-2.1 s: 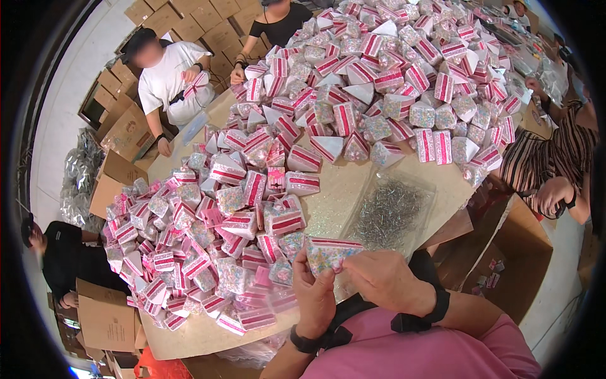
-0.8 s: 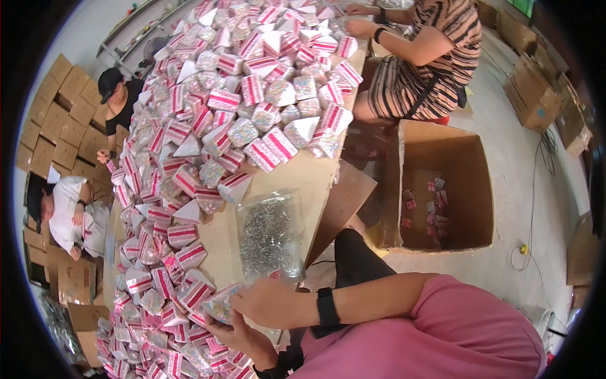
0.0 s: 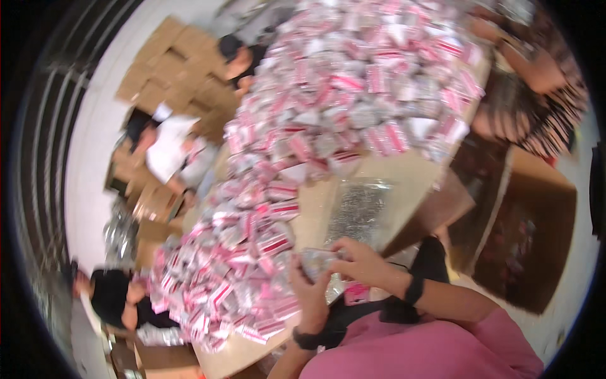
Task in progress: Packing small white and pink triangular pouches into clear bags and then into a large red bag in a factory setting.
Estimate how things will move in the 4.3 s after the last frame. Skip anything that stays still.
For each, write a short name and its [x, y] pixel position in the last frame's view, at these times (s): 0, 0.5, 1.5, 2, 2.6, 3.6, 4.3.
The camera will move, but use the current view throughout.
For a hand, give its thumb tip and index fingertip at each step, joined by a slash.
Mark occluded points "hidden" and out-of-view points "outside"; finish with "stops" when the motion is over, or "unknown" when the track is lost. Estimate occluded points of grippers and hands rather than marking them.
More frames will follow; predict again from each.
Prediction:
pink and white cake-slice ornament: [319, 262] [191, 265] hidden hidden hidden hidden hidden
pink and white cake-slice ornament: hidden [282, 314] [280, 301] [283, 309] [290, 314] [286, 318] hidden
left hand: [329, 270]/[300, 255] [193, 274]/[195, 263] [304, 309]/[297, 296] [305, 330]/[290, 318] [294, 340]/[288, 327] [285, 343]/[277, 325] outside
right hand: [330, 266]/[333, 256] [351, 267]/[347, 266] [333, 280]/[333, 283] [319, 272]/[324, 253] [294, 287]/[309, 275] [299, 309]/[310, 313] [278, 365]/[284, 368]

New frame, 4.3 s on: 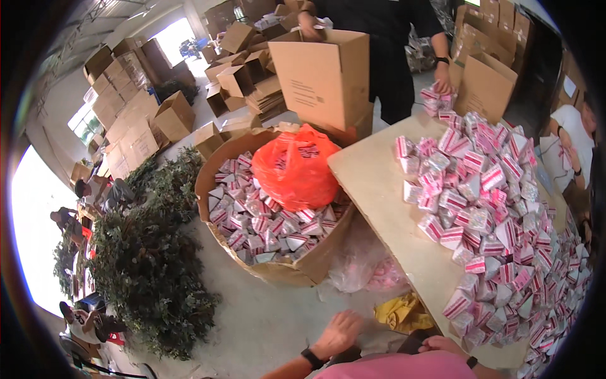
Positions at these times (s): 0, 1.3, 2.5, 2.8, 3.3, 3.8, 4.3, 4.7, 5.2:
red plastic bag: [296, 168] [284, 159] [273, 154] [226, 119] [91, 167] outside outside outside hidden
left hand: [355, 330]/[362, 320] [245, 297]/[245, 295] [224, 290]/[228, 290] [218, 269]/[222, 268] [218, 233]/[225, 233] [264, 304]/[272, 305] [320, 376]/[325, 372] outside [388, 365]/[385, 368]
right hand: [429, 341]/[423, 344] [304, 139]/[304, 140] [297, 121]/[293, 124] [250, 85]/[247, 87] [138, 75]/[139, 77] unknown

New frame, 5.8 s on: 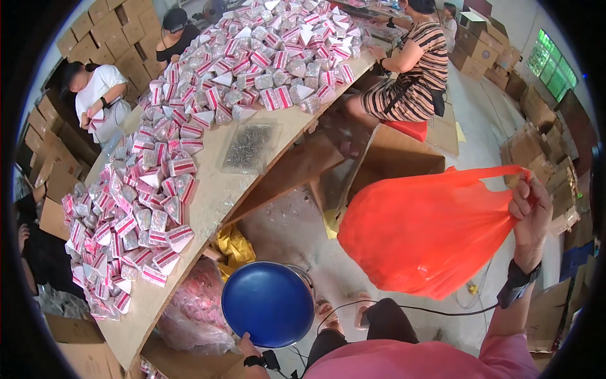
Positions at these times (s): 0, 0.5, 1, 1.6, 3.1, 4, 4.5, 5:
red plastic bag: [426, 232] [434, 156] [438, 121] [352, 64] [338, 159] [309, 174] [308, 165] [316, 153]
left hand: [246, 332]/[245, 333] [465, 211]/[459, 170] [499, 132]/[496, 136] [321, 68]/[330, 74] [265, 184]/[260, 184] [243, 205]/[244, 208] [256, 204]/[260, 207] [269, 188]/[277, 189]
right hand: [534, 178]/[524, 172] [514, 139]/[491, 139] [532, 98]/[519, 92] [416, 41]/[407, 42] [372, 145]/[372, 148] [318, 118]/[317, 117] [303, 162]/[297, 156] [315, 153]/[310, 150]

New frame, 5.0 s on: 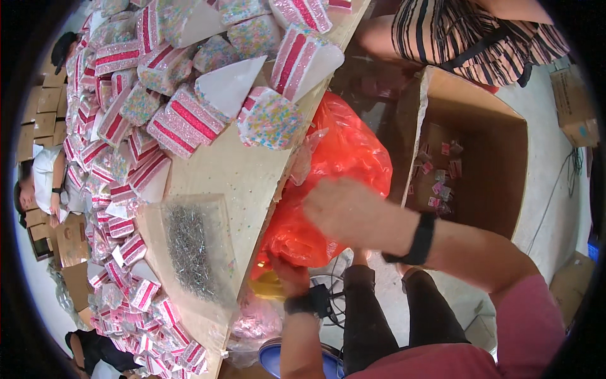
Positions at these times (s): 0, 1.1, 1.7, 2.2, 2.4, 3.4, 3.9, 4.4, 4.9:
red plastic bag: [327, 180] [320, 187] [318, 213] [318, 213] [318, 213] [318, 213] [344, 189] [338, 199] [336, 203]
pink and white cake-slice ornament: hidden hidden [373, 223] [361, 286] [315, 300] hidden hidden hidden hidden
left hand: [265, 252]/[279, 233] [321, 255]/[304, 233] [355, 298]/[340, 268] [378, 377]/[352, 323] outside/[281, 354] [237, 338]/[239, 320] [306, 246]/[309, 241] [305, 257]/[306, 256] [305, 262]/[303, 267]
right hand: [324, 216]/[312, 208] [299, 174]/[310, 152] [410, 280]/[381, 236] [394, 350]/[374, 356] [393, 356]/[374, 353] [302, 216]/[302, 185] [311, 234]/[305, 213] [316, 215]/[311, 206] [307, 202]/[305, 191]

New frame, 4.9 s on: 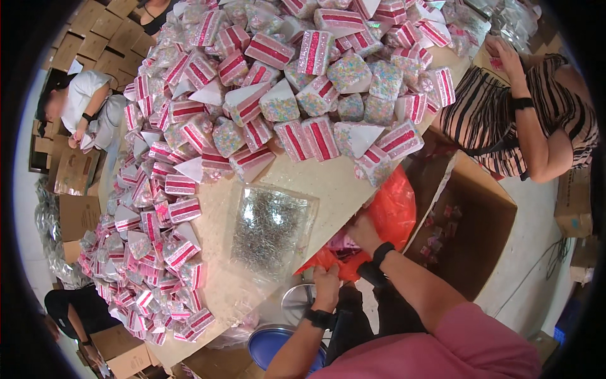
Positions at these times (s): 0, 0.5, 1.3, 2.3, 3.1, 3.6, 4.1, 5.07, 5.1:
red plastic bag: [374, 227] [370, 229] [360, 241] [316, 280] stops
bunch of pink paper tags: [347, 241] [351, 238] [371, 236] [379, 235] [339, 269] [211, 224] [210, 226] [210, 219] [208, 221]
clear tray of metal pins: [270, 230] [270, 230] [270, 230] [270, 230] [264, 234] [266, 245] [275, 246] [266, 248] [269, 249]
left hand: [336, 263]/[334, 267] [336, 265]/[336, 268] [339, 266]/[330, 258] [296, 329]/[299, 327] [275, 290]/[265, 281] [271, 266]/[244, 262] stops
right hand: [343, 221]/[344, 213] [355, 227]/[352, 214] [378, 235]/[375, 216] [392, 232]/[384, 213] [350, 275]/[334, 238] [204, 220]/[199, 201] [203, 222]/[194, 199] [206, 204]/[210, 198] [203, 206]/[207, 202]

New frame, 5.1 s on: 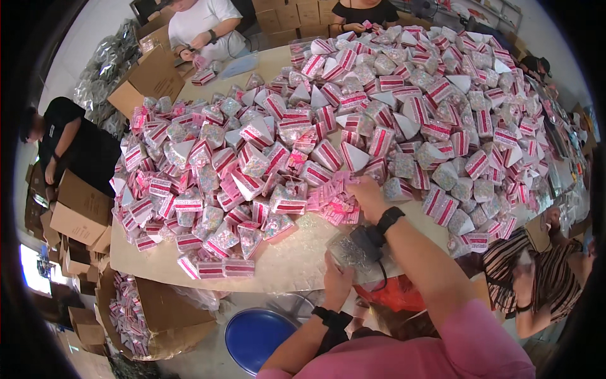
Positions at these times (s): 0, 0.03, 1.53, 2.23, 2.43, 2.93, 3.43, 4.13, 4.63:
blue round stool: [260, 339] [260, 339] [276, 344] [284, 347] [298, 347] [298, 347] hidden hidden hidden
clear tray of metal pins: [358, 251] [360, 253] [376, 240] stops
left hand: [350, 269]/[328, 252] [349, 269]/[327, 252] [322, 344]/[318, 346] outside [293, 362]/[296, 362] [277, 335]/[272, 343] [299, 277]/[295, 288] [286, 311]/[287, 310] [327, 244]/[322, 229]
right hand: [350, 187]/[352, 185] [349, 187]/[351, 186] [432, 318]/[427, 316] [422, 361]/[421, 365] [416, 364]/[413, 366] [429, 366]/[425, 366] [388, 354]/[394, 348] [370, 342]/[374, 339] [373, 302]/[383, 295]

